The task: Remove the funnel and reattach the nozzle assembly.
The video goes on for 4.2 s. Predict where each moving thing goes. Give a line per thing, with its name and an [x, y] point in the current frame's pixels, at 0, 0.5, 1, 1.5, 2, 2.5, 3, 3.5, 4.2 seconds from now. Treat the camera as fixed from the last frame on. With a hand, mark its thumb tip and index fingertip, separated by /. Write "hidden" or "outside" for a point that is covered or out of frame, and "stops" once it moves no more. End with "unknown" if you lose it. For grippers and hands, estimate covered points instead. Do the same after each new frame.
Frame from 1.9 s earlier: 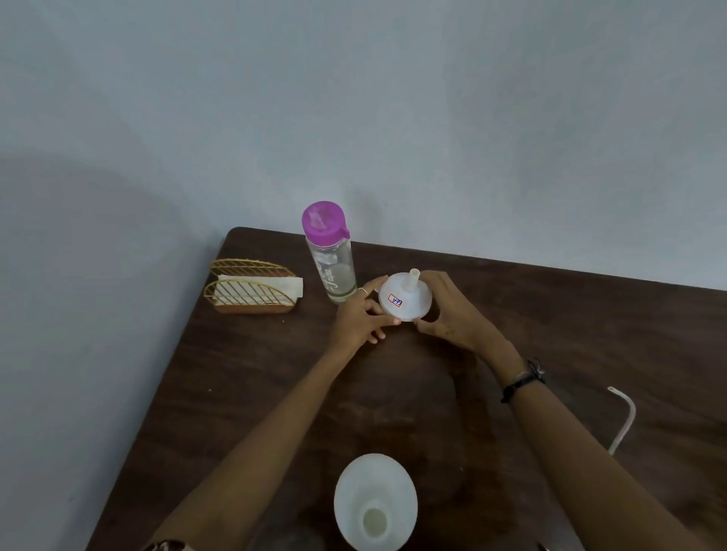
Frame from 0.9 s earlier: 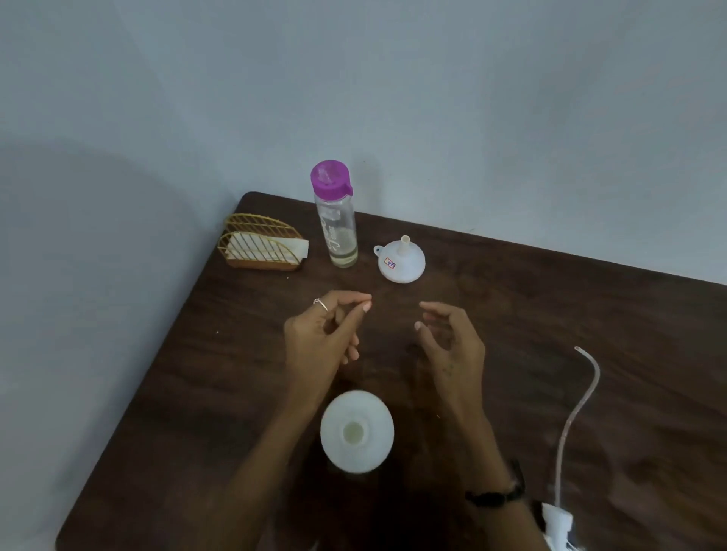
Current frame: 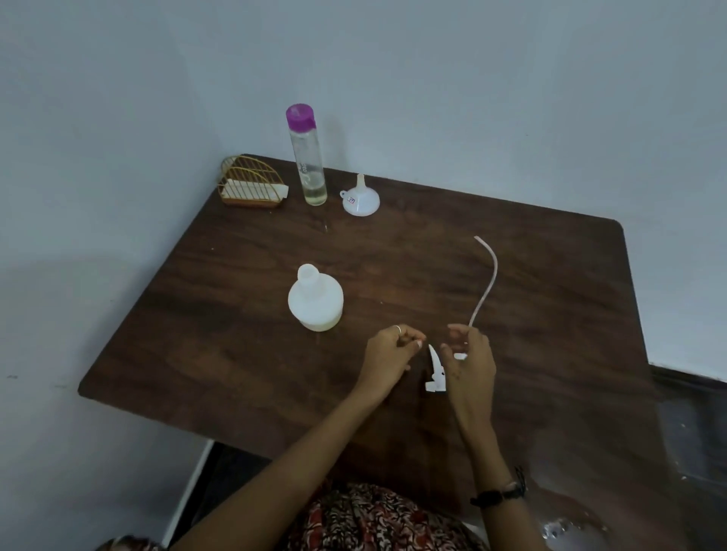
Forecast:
white spray nozzle with dip tube: [441, 379] [436, 375] [416, 293] [410, 145] [362, 118] [376, 102] [342, 107] [312, 171] [313, 239]
left hand: [417, 341]/[423, 338] [428, 366]/[425, 351] [401, 279]/[399, 280] [300, 274]/[292, 260] [321, 290]/[315, 274] [321, 290]/[313, 270] [325, 293]/[314, 276] [322, 291]/[317, 270] [324, 291]/[318, 270]
right hand: [446, 345]/[449, 326] [440, 375]/[452, 353] [414, 310]/[421, 282] [378, 163]/[383, 167] [324, 110]/[346, 135] [334, 98]/[361, 129] [299, 120]/[333, 114] [280, 184]/[297, 165] [296, 236]/[304, 225]

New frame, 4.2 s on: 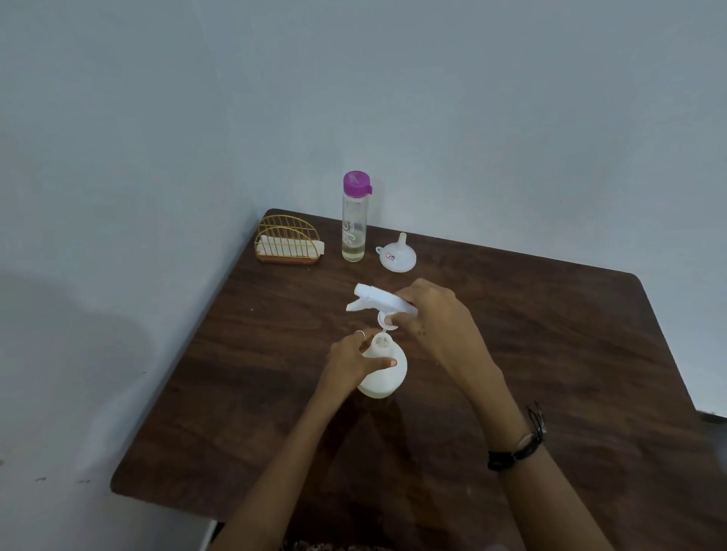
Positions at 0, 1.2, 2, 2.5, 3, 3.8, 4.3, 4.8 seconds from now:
white spray nozzle with dip tube: [384, 304] [381, 321] [384, 331] [386, 338] [351, 325] [388, 333] [386, 337] [383, 341]
translucent white spray bottle: [383, 368] [382, 370] [382, 370] [380, 373] [373, 384] [380, 374] stops
left hand: [397, 358]/[381, 334] [403, 358]/[385, 337] [395, 359]/[383, 335] [384, 361]/[379, 338] [373, 355]/[372, 347] [393, 358]/[383, 344] [386, 363]/[377, 337] [385, 362]/[379, 342]
right hand: [388, 308]/[389, 295] [397, 351]/[404, 316] unknown

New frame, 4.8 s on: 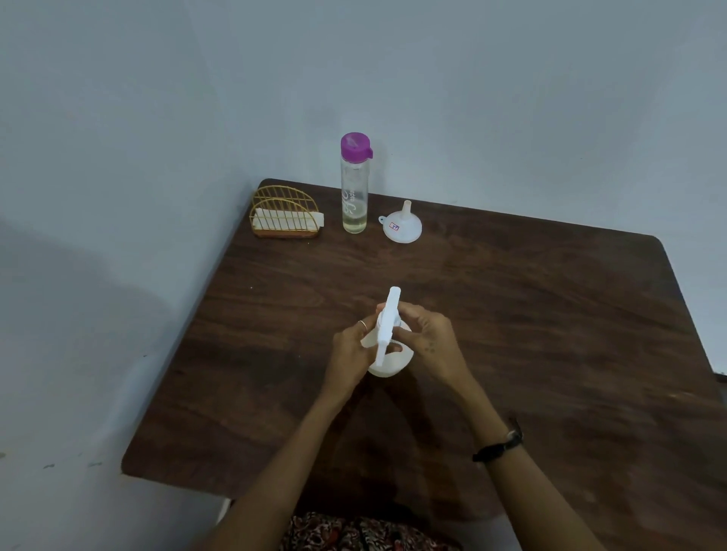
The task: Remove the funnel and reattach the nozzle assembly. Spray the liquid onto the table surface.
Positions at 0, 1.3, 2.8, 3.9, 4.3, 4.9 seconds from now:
white spray nozzle with dip tube: [389, 319] [387, 318] [442, 315] [506, 352] [566, 391] [489, 414]
translucent white spray bottle: [389, 353] [387, 356] [446, 421] [508, 471] [577, 527] outside
left hand: [391, 341]/[384, 319] [389, 341]/[379, 320] [376, 329]/[348, 300] [450, 358]/[420, 318] [512, 412]/[472, 358] [439, 423]/[384, 380]
right hand: [385, 326]/[376, 309] [383, 327]/[381, 315] [414, 343]/[411, 324] [481, 364]/[479, 369] [544, 394]/[544, 409] [471, 423]/[486, 440]

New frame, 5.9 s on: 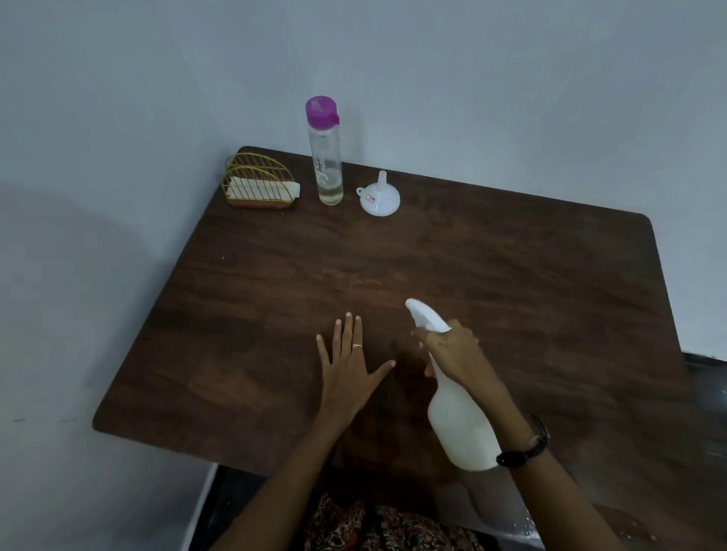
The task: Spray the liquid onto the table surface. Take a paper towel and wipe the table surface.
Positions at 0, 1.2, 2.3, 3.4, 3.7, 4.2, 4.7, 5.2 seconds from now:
white spray nozzle with dip tube: [427, 318] [450, 185] [462, 136] stops
translucent white spray bottle: [461, 423] [442, 235] [450, 198] stops
white paper towel: [264, 190] [264, 190] [264, 190] [264, 190] [264, 190] [269, 176] [266, 159] [255, 152]
left hand: [395, 357]/[354, 313] [449, 227]/[437, 208] [463, 184]/[450, 167] [265, 179]/[264, 169] [265, 177]/[261, 164] [261, 175]/[261, 163] [267, 179]/[257, 157] [239, 137]/[246, 138]
right hand: [415, 331]/[423, 345] [434, 209]/[440, 195] [455, 163]/[459, 152] [301, 198]/[296, 199] [295, 191]/[292, 196] [281, 175]/[283, 175] [273, 162]/[272, 160] [271, 156]/[273, 156]

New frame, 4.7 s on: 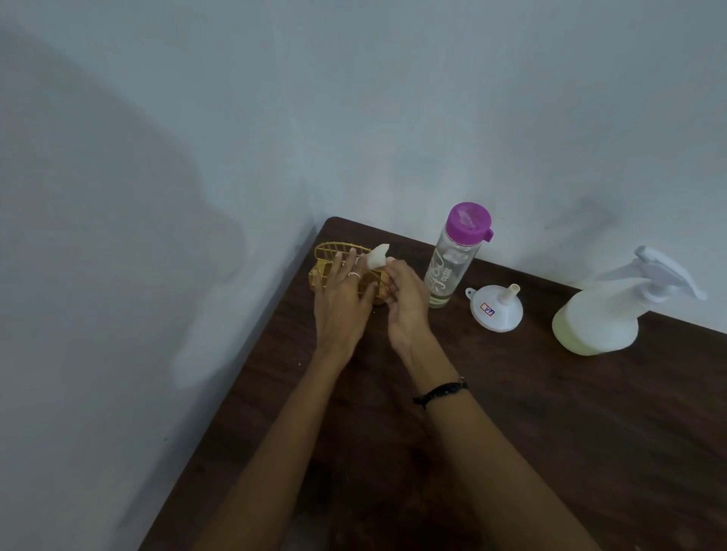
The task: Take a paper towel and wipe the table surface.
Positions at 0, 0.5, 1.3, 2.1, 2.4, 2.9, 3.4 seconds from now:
white paper towel: [375, 258] [367, 254] [423, 327] outside outside [457, 502] [384, 446]
left hand: [371, 280]/[360, 249] [353, 239]/[358, 235] [388, 291]/[393, 283] [489, 472]/[494, 475] [437, 470]/[437, 449] [378, 476]/[371, 420] [320, 448]/[330, 405]
right hand: [384, 263]/[384, 262] [388, 263]/[392, 266] [432, 309]/[434, 299] outside/[544, 521] [605, 542]/[598, 550] [441, 510]/[457, 462] [348, 461]/[367, 421]

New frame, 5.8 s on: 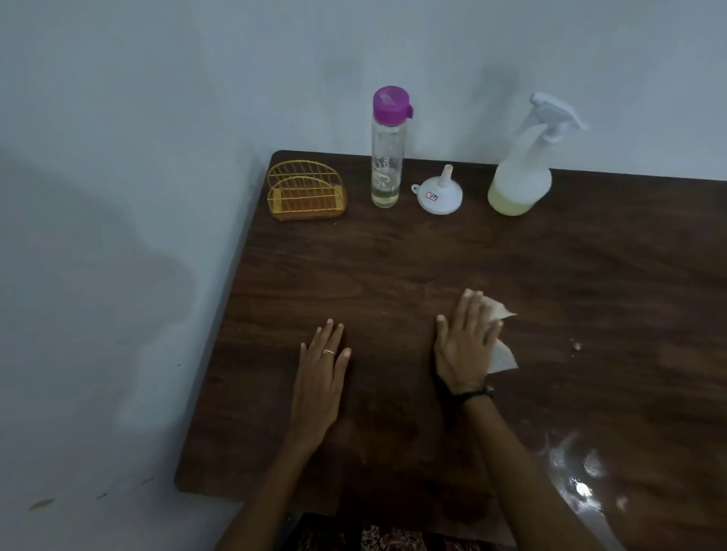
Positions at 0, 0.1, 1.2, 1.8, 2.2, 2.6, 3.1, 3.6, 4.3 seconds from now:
white paper towel: [494, 334] [439, 328] [451, 380] [422, 417] [402, 443] [446, 441] [592, 479] [474, 381] [470, 324]
left hand: [350, 351]/[340, 322] [343, 350]/[335, 320] [328, 366]/[329, 351] unknown
right hand: [444, 311]/[467, 298] [390, 318]/[411, 294] [396, 384]/[413, 347] unknown

